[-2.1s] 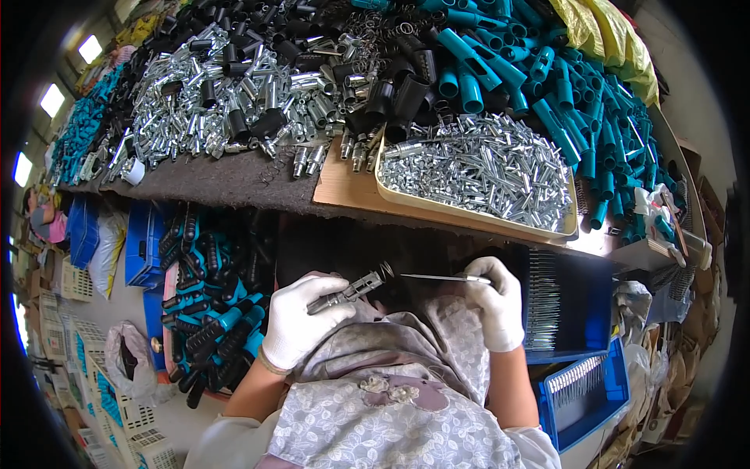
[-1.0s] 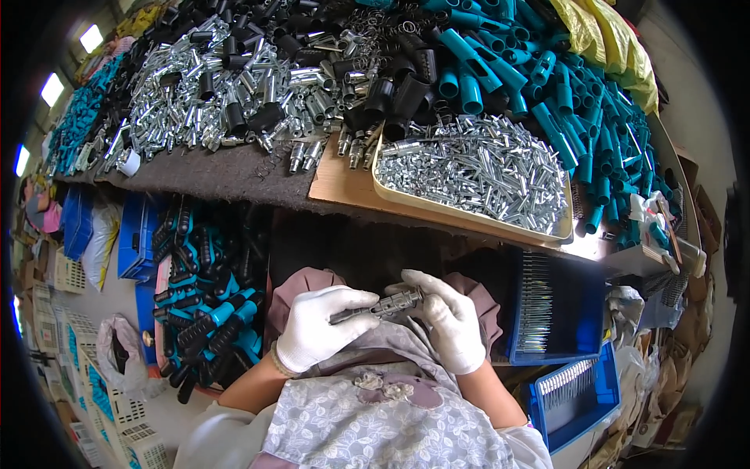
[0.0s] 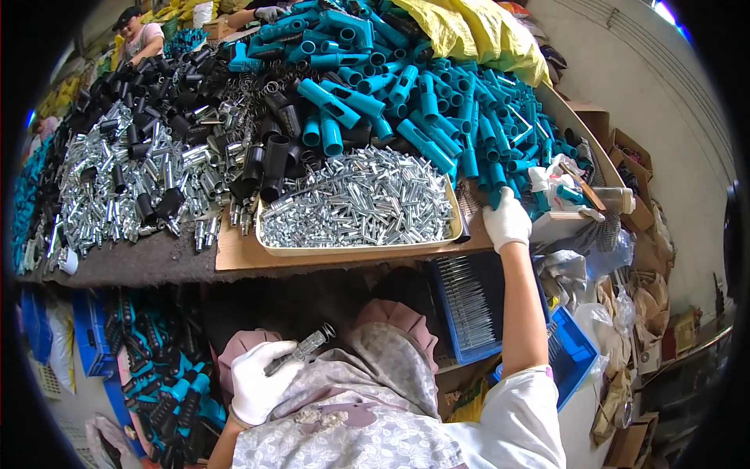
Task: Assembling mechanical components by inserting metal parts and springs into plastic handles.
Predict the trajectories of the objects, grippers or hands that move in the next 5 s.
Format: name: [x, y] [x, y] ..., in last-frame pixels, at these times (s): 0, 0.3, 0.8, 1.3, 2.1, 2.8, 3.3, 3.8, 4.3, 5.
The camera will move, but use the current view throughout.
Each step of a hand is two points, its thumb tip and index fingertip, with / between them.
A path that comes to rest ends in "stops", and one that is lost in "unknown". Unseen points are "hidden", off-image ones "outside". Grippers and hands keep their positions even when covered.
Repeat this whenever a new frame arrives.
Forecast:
metal barrel assembly: [302, 348] [303, 347] [310, 340] [300, 367] hidden hidden hidden hidden hidden hidden
teal slotted plastic sleeve: [496, 198] [510, 214] [404, 292] [322, 357] [318, 373] [295, 350] [287, 357] [299, 366] [284, 371] [312, 378]
small metal insert: hidden hidden hidden hidden hidden [322, 303] [310, 349] [297, 315] hidden hidden
left hand: [299, 363]/[291, 346] [301, 361]/[292, 344] [305, 357]/[297, 338] [319, 379]/[307, 346] [342, 383]/[337, 354] [308, 370]/[298, 338] [298, 372]/[290, 345] [305, 384]/[297, 353] [302, 378]/[295, 349] [323, 387]/[319, 359]
right hand: [486, 206]/[505, 192] [512, 195]/[520, 191] [428, 300]/[419, 285] [344, 363]/[335, 342] [337, 367]/[331, 347] [338, 303]/[334, 293] [321, 347]/[319, 342] [301, 314]/[299, 312] [316, 359]/[308, 356] [329, 376]/[331, 364]

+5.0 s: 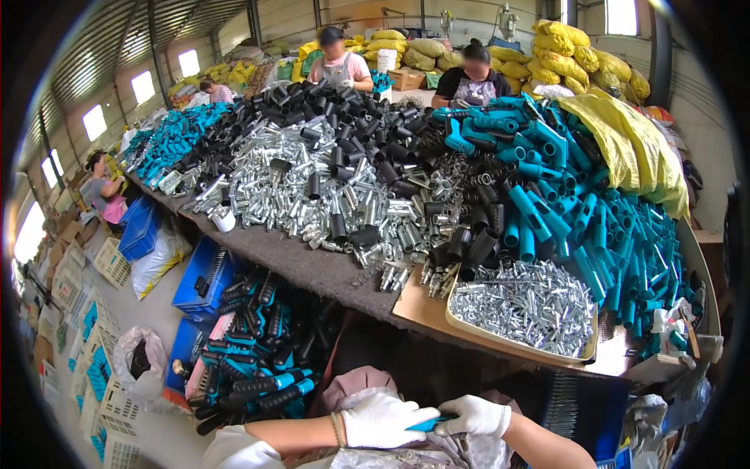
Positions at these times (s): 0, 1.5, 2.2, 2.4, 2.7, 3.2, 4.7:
teal slotted plastic sleeve: [427, 424] [438, 399] [436, 384] [442, 395] [427, 397] [431, 390] [435, 365]
left hand: [421, 436]/[431, 413] [427, 414]/[434, 387] [426, 400]/[432, 371] [429, 404]/[445, 359] [426, 407]/[443, 362] [431, 402]/[439, 369] [419, 384]/[425, 362]
right hand: [432, 430]/[435, 422] [482, 300]/[489, 296] [478, 341]/[474, 332] [449, 383]/[449, 378] [435, 400]/[439, 388] [443, 392]/[444, 380] [429, 376]/[440, 373]

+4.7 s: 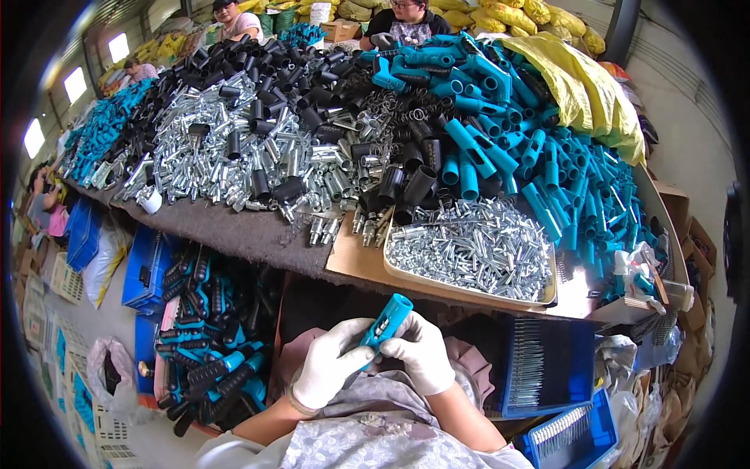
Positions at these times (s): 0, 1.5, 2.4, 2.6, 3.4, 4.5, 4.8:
teal slotted plastic sleeve: [386, 326] [399, 351] [409, 354] [411, 354] [423, 351] [405, 324] [405, 314]
black grip sleeve: hidden [438, 300] [398, 359] [403, 358] [416, 354] [397, 330] [396, 319]
coil spring: hidden hidden hidden hidden [582, 277] [428, 307] [426, 299]
left hand: [371, 350]/[374, 323] [380, 360]/[394, 343] [402, 382]/[396, 346] [416, 383]/[405, 344] [427, 377]/[415, 339] [408, 354]/[395, 313] [404, 337]/[398, 296]
right hand: [380, 339]/[392, 334] [455, 311]/[442, 266] [415, 367]/[408, 338] [555, 268]/[556, 262] [591, 282]/[587, 276] [543, 130]/[547, 125] [537, 112]/[550, 115]

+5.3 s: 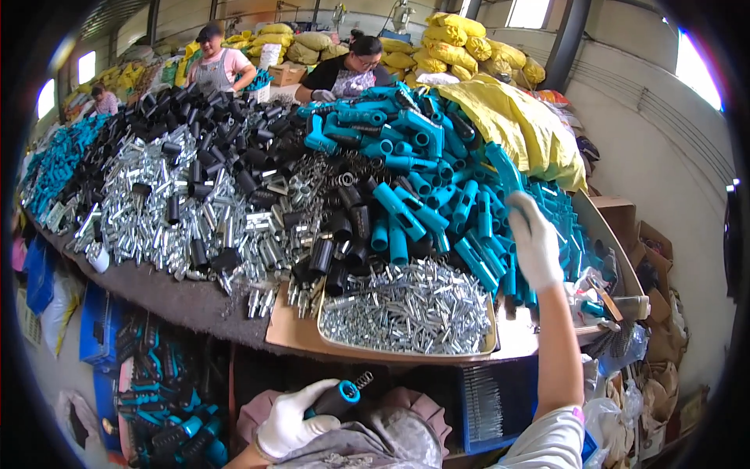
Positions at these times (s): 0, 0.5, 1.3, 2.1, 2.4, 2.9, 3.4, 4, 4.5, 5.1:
teal slotted plastic sleeve: [340, 396] [312, 399] [285, 416] [297, 429] [300, 434] [276, 417] hidden hidden hidden hidden
black grip sleeve: [333, 401] [310, 401] [306, 406] [324, 453] [327, 436] [298, 411] [311, 448] [314, 452] [323, 447] hidden
coil spring: [363, 380] [341, 378] hidden hidden hidden hidden hidden hidden hidden hidden
teal pistol-grip handle: [506, 174] [400, 359] [377, 378] [385, 410] [372, 434] [359, 391] [382, 432] [382, 431] [370, 445] [351, 430]
left hand: [343, 423]/[332, 385] [322, 425]/[305, 381] [314, 430]/[305, 388] [312, 460]/[332, 440] [317, 448]/[327, 414] [300, 425]/[297, 405] [305, 443]/[311, 428] [320, 445]/[326, 428] [303, 447]/[302, 437] [228, 310]/[222, 291]
right hand: [512, 214]/[509, 203] [422, 419]/[418, 398] [420, 420]/[405, 416] [374, 467]/[343, 457] [368, 452]/[350, 421] [420, 381]/[388, 374] [399, 391]/[376, 376] [394, 407]/[369, 399] [355, 408]/[359, 407] [334, 435]/[327, 416]

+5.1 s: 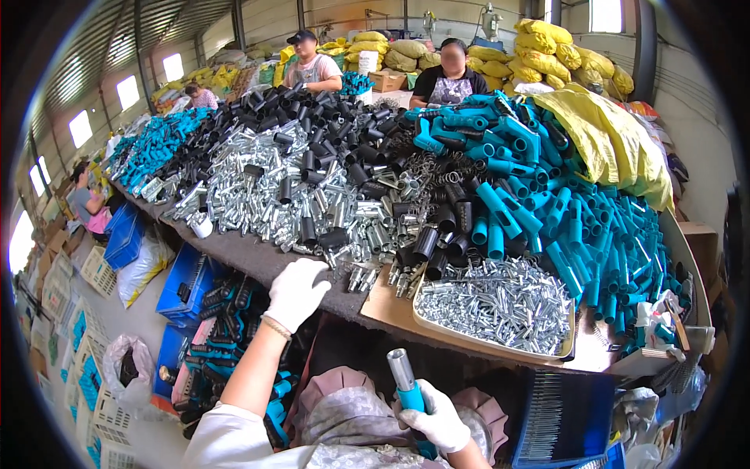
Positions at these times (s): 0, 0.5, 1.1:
metal barrel assembly: [401, 369] [391, 389] [398, 383]
left hand: [328, 285]/[325, 267] [359, 257]/[353, 241] [345, 275]/[346, 269]
right hand: [399, 414]/[397, 396] [390, 423]/[389, 396] [394, 407]/[390, 382]

